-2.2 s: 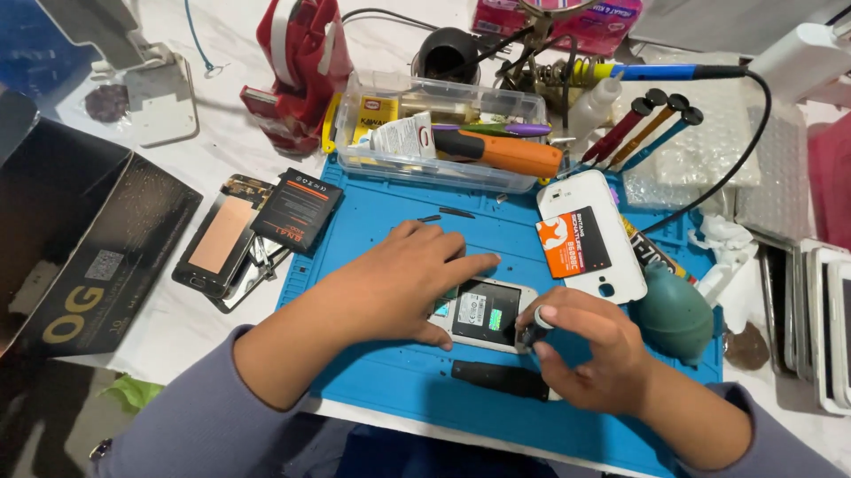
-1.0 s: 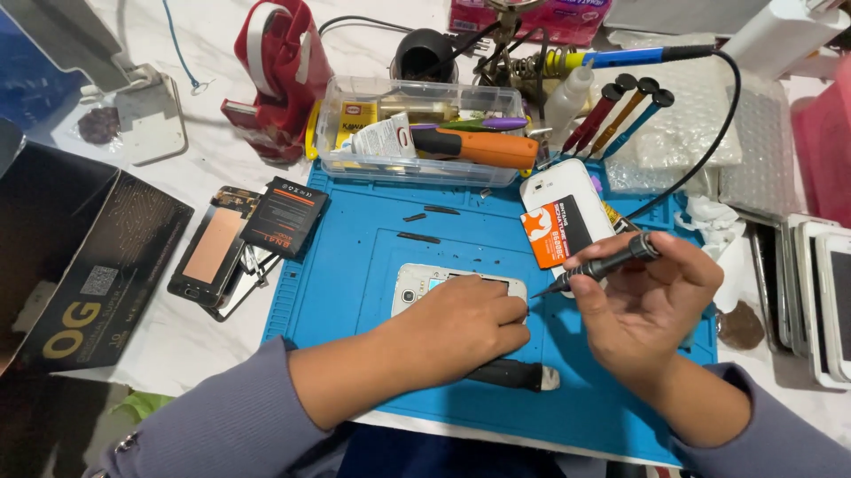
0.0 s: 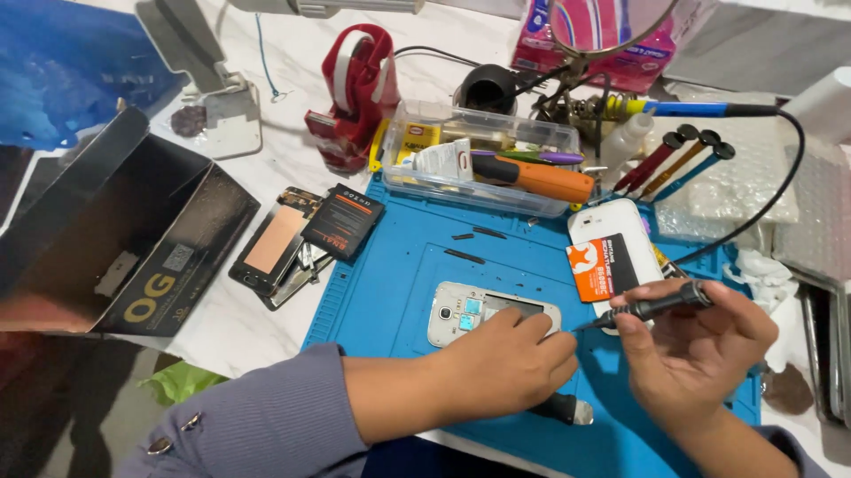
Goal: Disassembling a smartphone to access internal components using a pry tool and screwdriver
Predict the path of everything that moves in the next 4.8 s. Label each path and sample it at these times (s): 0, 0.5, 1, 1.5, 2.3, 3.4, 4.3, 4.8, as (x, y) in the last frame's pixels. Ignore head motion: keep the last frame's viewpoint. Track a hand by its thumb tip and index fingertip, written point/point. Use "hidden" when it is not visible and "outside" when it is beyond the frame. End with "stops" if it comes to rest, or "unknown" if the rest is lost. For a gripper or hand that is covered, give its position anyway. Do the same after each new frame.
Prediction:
black precision screwdriver: (645, 309) (658, 307) (644, 302) (553, 304) (510, 274) (483, 284) stops
white smartphone with exposed back: (492, 317) (497, 325) (490, 328) (523, 339) (513, 337) stops
left hand: (559, 358)/(549, 363) (537, 350)/(526, 336) (425, 330)/(442, 276) (460, 317)/(466, 294) stops
right hand: (627, 319)/(704, 293) (640, 306)/(721, 284) (625, 317)/(695, 286) (541, 323)/(578, 279) (496, 290)/(535, 249) (479, 297)/(492, 265) (486, 308)/(499, 273) (479, 306)/(496, 276)

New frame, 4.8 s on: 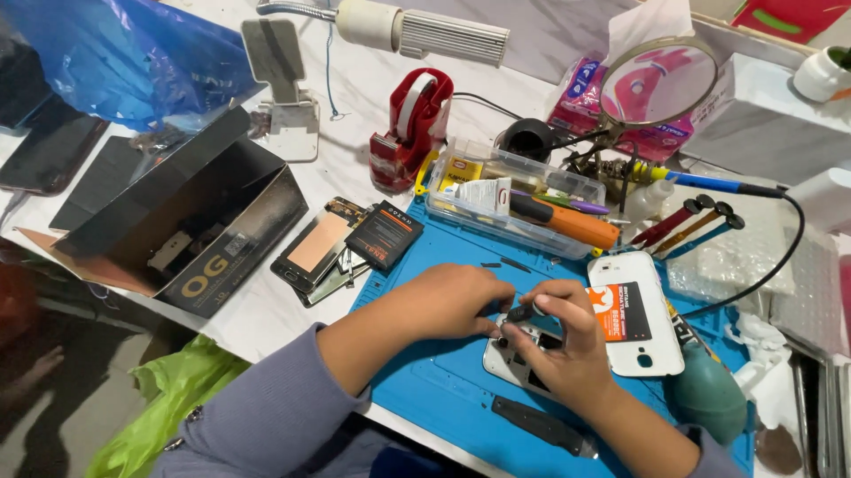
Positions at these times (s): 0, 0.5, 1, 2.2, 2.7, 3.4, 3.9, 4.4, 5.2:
black precision screwdriver: (523, 309) (524, 306) (522, 302) (526, 293) (529, 296) (528, 295) (570, 292) (587, 355) (550, 325)
white smartphone with exposed back: (536, 361) (537, 363) (534, 358) (539, 357) (538, 358) (539, 358) (543, 364) (538, 369) (489, 342)
left hand: (496, 336)/(498, 314) (495, 337)/(498, 314) (493, 334)/(496, 312) (492, 331)/(504, 302) (493, 330)/(505, 298) (494, 331)/(504, 302) (499, 318)/(498, 313) (470, 317)/(479, 325) (456, 300)/(448, 295)
right hand: (515, 326)/(542, 299) (528, 320)/(543, 292) (516, 317)/(537, 288) (525, 313)/(545, 279) (515, 313)/(539, 277) (526, 312)/(550, 273) (560, 308)/(603, 269) (593, 383)/(562, 332) (547, 351)/(537, 294)

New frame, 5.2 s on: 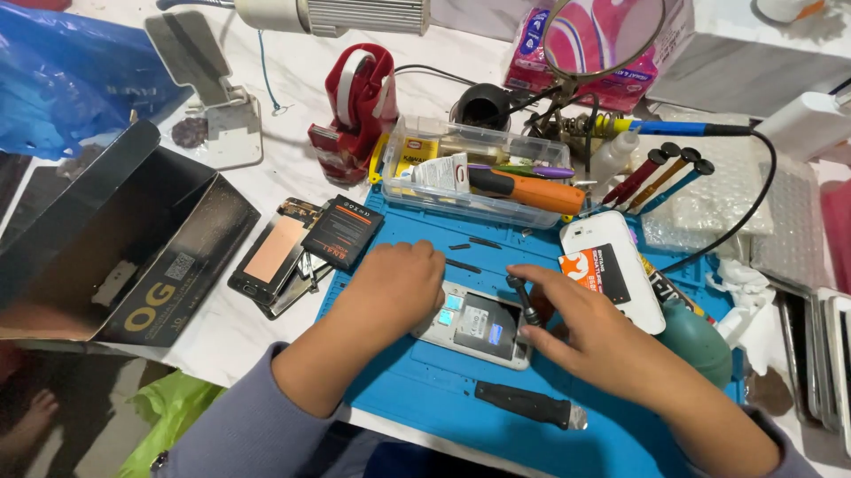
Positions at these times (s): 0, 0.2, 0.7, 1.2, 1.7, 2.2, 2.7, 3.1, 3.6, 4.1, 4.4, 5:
black precision screwdriver: (525, 303) (540, 278) (571, 258) (553, 282) (540, 300) (526, 311) (525, 324) (524, 320) (523, 322) (519, 324) (519, 331) (522, 318)
white smartphone with exposed back: (472, 324) (465, 314) (468, 310) (459, 322) (457, 325) (452, 326) (456, 333) stops
left hand: (433, 286)/(424, 282) (447, 270)/(432, 273) (490, 359)/(504, 287) (452, 359)/(489, 293) (463, 364)/(490, 299) (462, 364)/(487, 302) (466, 374)/(485, 318) (464, 375)/(479, 324) stops
right hand: (524, 331)/(509, 272) (534, 309)/(535, 244) (554, 283)/(582, 233) (534, 296)/(570, 250) (520, 314)/(552, 272) (509, 326)/(534, 294) (519, 340)/(531, 307) (520, 337)/(530, 306) (519, 338)/(529, 306) (507, 340)/(522, 308) (512, 348)/(521, 314) (522, 335)/(522, 306)

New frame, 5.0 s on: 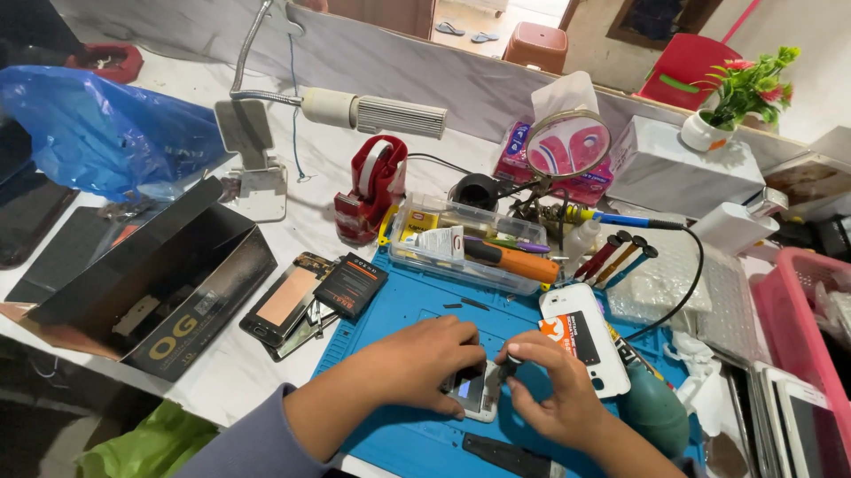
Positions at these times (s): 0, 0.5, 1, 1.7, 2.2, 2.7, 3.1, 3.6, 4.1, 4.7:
black precision screwdriver: (509, 362) (505, 368) (508, 362) (504, 371) (507, 366) (504, 371) (510, 357) (511, 357) (520, 349) (561, 333)
left hand: (458, 419)/(470, 373) (456, 417)/(469, 373) (457, 417)/(470, 370) (456, 419)/(469, 373) (455, 418)/(471, 371) (457, 419)/(467, 375) (458, 420)/(471, 373) (464, 407)/(474, 366) (480, 379)/(484, 355) (499, 376)/(503, 373)
right hand: (509, 380)/(510, 349) (498, 379)/(510, 347) (510, 377)/(512, 342) (500, 381)/(509, 348) (506, 379)/(510, 345) (496, 384)/(508, 352) (506, 377)/(512, 341) (502, 377)/(513, 337) (508, 365)/(521, 328) (547, 346)/(584, 313)

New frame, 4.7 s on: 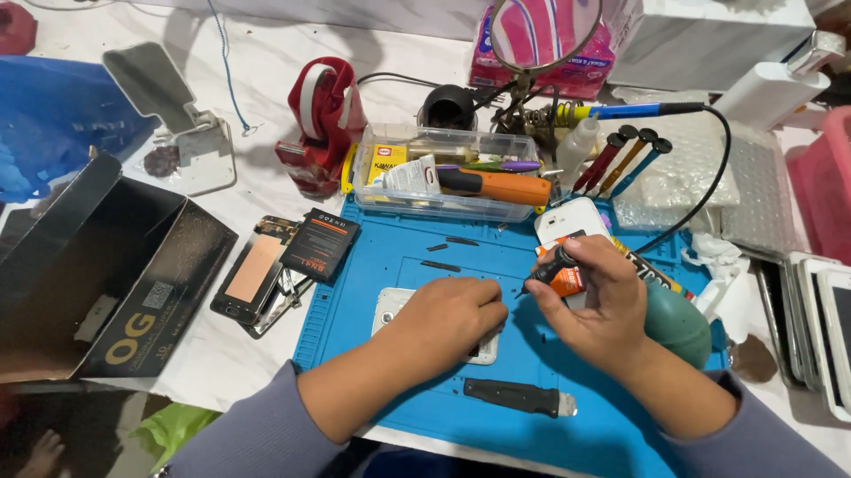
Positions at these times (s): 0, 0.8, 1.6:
left hand: (489, 320)/(494, 316) (499, 334)/(488, 327) (484, 323)/(481, 333)

